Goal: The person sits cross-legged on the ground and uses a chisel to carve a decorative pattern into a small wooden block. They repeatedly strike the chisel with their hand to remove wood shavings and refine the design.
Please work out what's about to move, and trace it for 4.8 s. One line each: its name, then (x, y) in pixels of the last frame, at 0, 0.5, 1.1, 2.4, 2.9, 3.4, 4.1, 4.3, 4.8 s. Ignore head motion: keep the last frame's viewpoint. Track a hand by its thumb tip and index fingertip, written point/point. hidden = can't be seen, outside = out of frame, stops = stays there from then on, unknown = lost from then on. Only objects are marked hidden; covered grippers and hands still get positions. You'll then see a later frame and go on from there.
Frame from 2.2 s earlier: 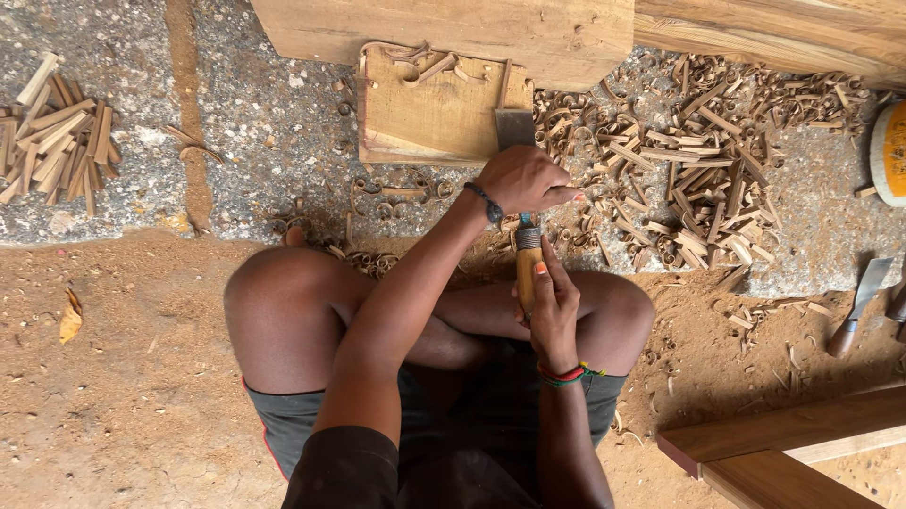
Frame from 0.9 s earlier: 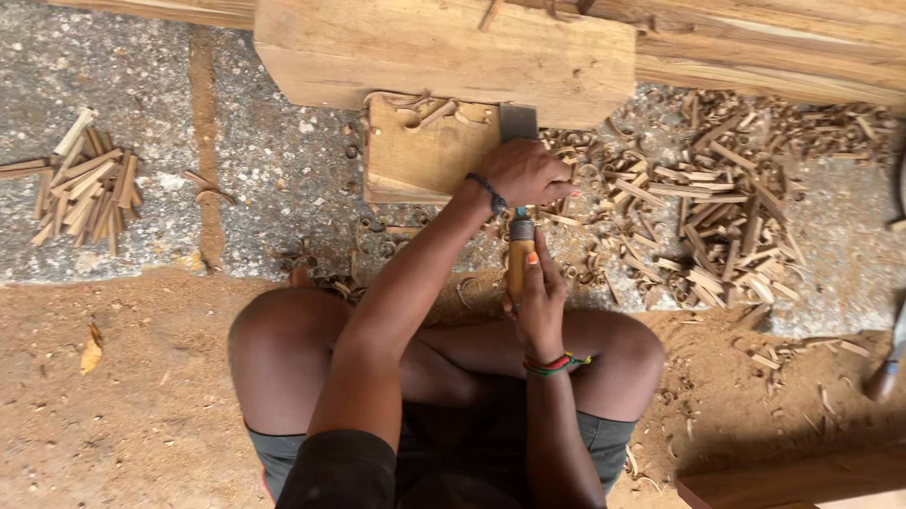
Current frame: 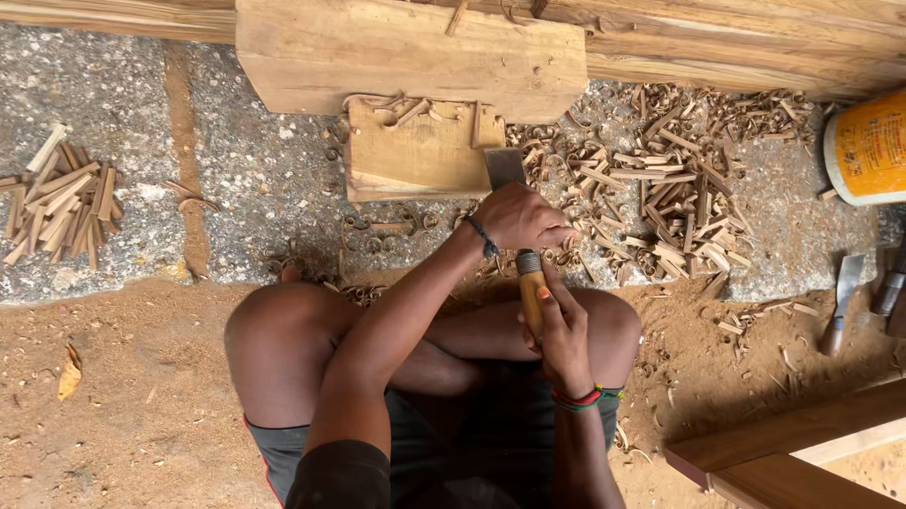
wide chisel with wooden handle: (522, 243) (515, 237) (515, 237) (511, 198) (533, 185) (552, 228) (502, 228) (484, 227) (487, 208)
left hand: (571, 237)/(545, 235) (564, 223)/(533, 226) (565, 223)/(532, 221) (563, 190)/(526, 189) (550, 203)/(546, 191) (490, 141)/(464, 128) (204, 141)/(198, 145) (118, 204)/(99, 208) (128, 342)/(124, 320)
right hand: (545, 291)/(543, 262) (538, 285)/(536, 256) (531, 280)/(533, 253) (527, 235)/(528, 214) (543, 240)/(539, 215) (551, 275)/(555, 251) (505, 279)/(507, 258) (490, 277)/(485, 270) (489, 264)/(486, 264)

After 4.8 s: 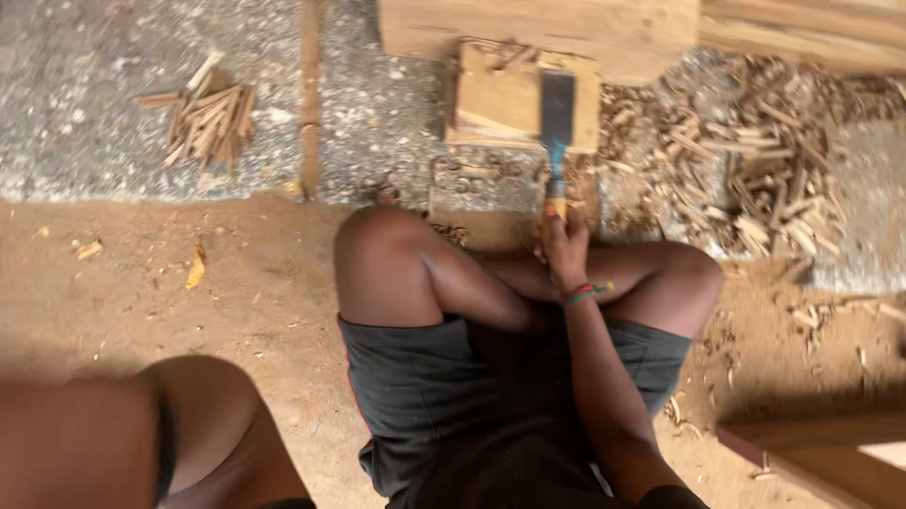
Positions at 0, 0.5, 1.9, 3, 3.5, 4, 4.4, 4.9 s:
wide chisel with wooden handle: (556, 158) (526, 169) (547, 149) (579, 187) (533, 165) (524, 180) (545, 184) (552, 177)
left hand: (267, 183)/(268, 163) (444, 241)/(450, 217) (280, 196)/(290, 188) (521, 120)/(513, 73) (666, 160)/(670, 146) (707, 155)/(731, 133) (737, 161)/(737, 138) (765, 145)/(762, 132)
right hand: (551, 212)/(547, 214) (529, 218)/(526, 213) (544, 191)/(545, 190) (568, 240)/(571, 232) (529, 230)/(537, 221) (517, 251)/(522, 243) (529, 253)/(536, 238) (541, 245)/(551, 226)

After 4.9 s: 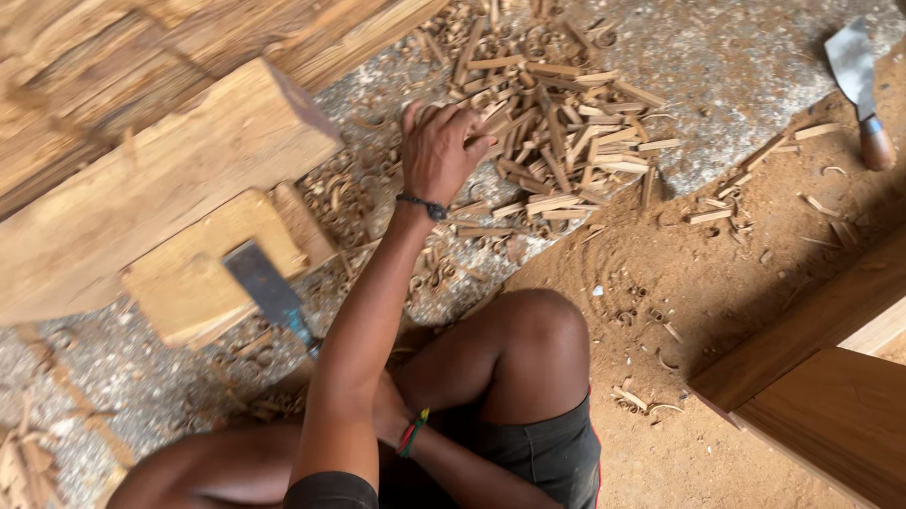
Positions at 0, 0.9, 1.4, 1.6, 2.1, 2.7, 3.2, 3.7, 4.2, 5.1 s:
wide chisel with wooden handle: (296, 325) (291, 308) (285, 307) (286, 309) (287, 304) (290, 308) (283, 309) (290, 330) (296, 329) (282, 328)
small wooden peg: hidden (214, 252) (208, 244) (206, 245) (203, 247) (215, 229) (208, 219) (217, 219) stops
left hand: (487, 142)/(472, 134) (195, 255)/(198, 248) (204, 257)/(162, 223) (200, 256)/(160, 227) (190, 244)/(162, 228) (237, 256)/(208, 237) (232, 246)/(180, 214) (322, 297)/(282, 245) (350, 314)/(321, 304) (328, 292)/(312, 303)
right hand: (327, 402)/(329, 371) (314, 367)/(321, 362) (306, 367)/(314, 363) (306, 369)/(315, 367) (306, 370)/(318, 364) (306, 368)/(320, 364) (310, 375)/(317, 359) (316, 389)/(327, 339) (309, 386)/(316, 347) (288, 392)/(302, 349)

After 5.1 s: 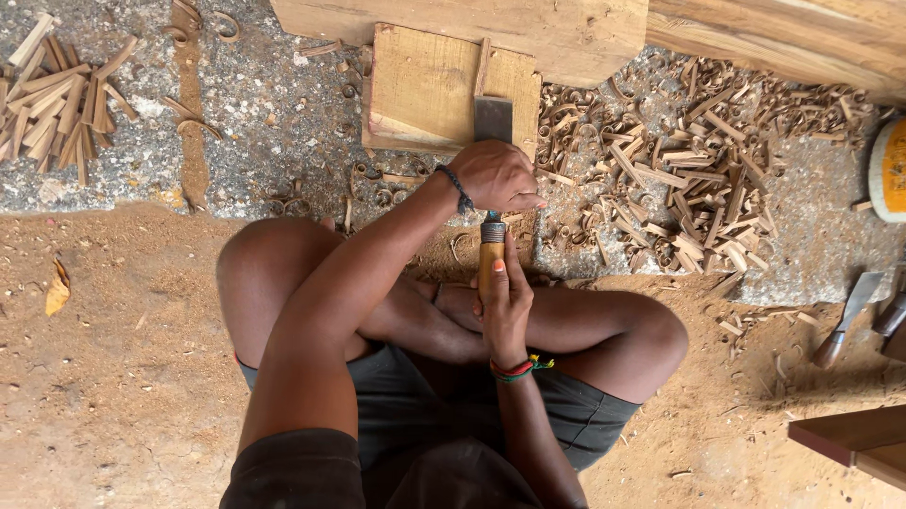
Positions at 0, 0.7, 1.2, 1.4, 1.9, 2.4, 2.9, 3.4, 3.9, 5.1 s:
wide chisel with wooden handle: (493, 202) (490, 167) (498, 164) (523, 153) (569, 209) (564, 208) (523, 209) (509, 204) (511, 204) (503, 202)
left hand: (541, 201)/(511, 198) (539, 178)/(510, 170) (548, 157)/(541, 138) (543, 162)/(550, 134) (470, 109)/(464, 60) (475, 100)/(458, 69) (552, 170)/(560, 106) (567, 206)/(533, 204) (561, 202)/(527, 201) (552, 185)/(521, 186)
right hand: (500, 261)/(507, 232) (498, 220)/(503, 194) (508, 213)/(511, 184) (542, 212)/(535, 181) (578, 263)/(579, 235) (565, 269)/(573, 243) (537, 265)/(539, 237) (532, 260)/(530, 233) (533, 260)/(531, 233) (531, 250)/(526, 228)

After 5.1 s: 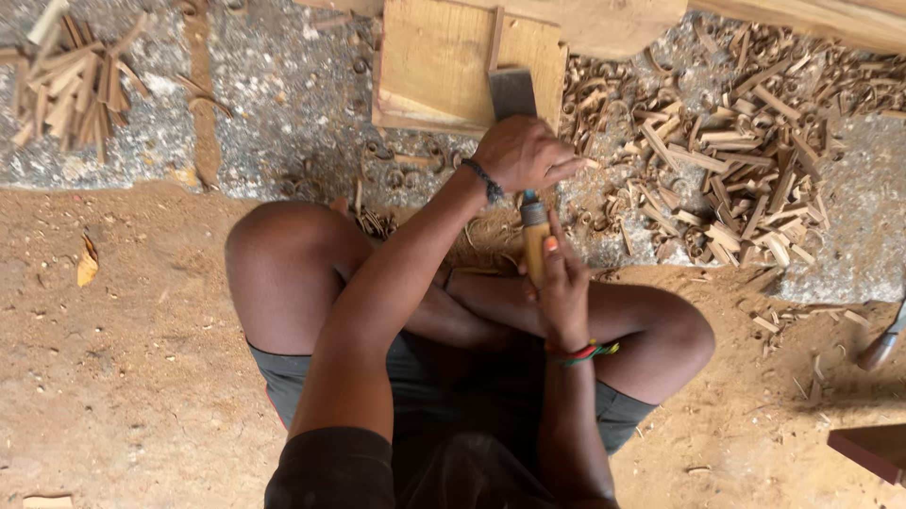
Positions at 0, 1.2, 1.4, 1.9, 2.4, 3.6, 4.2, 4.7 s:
wide chisel with wooden handle: (527, 184) (518, 132) (516, 130) (532, 162) (533, 193) (520, 184) (517, 171) (519, 157)
left hand: (583, 166)/(548, 167) (579, 134)/(560, 125) (581, 132)/(552, 118) (599, 156)/(564, 151) (592, 198)/(561, 189) (585, 181)/(555, 175) (578, 181)/(549, 170) (580, 166)/(554, 160)
right hand: (553, 239)/(551, 214) (527, 189)/(529, 159) (526, 193)/(526, 160) (539, 230)/(543, 194) (549, 259)/(551, 225) (535, 247)/(538, 215) (520, 230)/(530, 198) (524, 208)/(532, 176)

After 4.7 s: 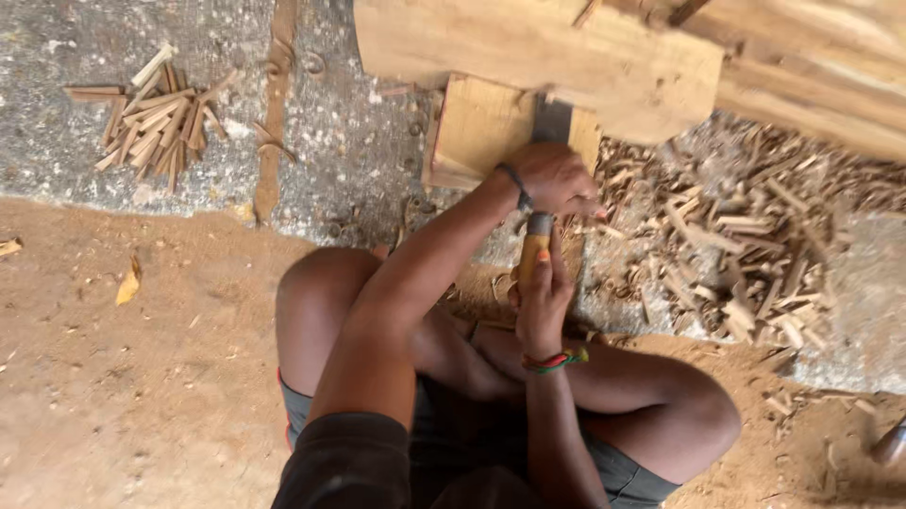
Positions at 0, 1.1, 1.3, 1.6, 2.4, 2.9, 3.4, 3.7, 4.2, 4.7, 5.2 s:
wide chisel with wooden handle: (542, 204) (504, 235) (532, 255) (549, 240) stops
left hand: (598, 215)/(573, 209) (580, 233)/(554, 228) (602, 259)/(575, 250) (605, 241)/(573, 235) (605, 234)/(575, 230) (605, 239)/(580, 234) stops
right hand: (547, 250)/(554, 221) (521, 294)/(529, 260) (551, 312)/(552, 280) (565, 300)/(568, 269) (571, 294)/(571, 264) stops

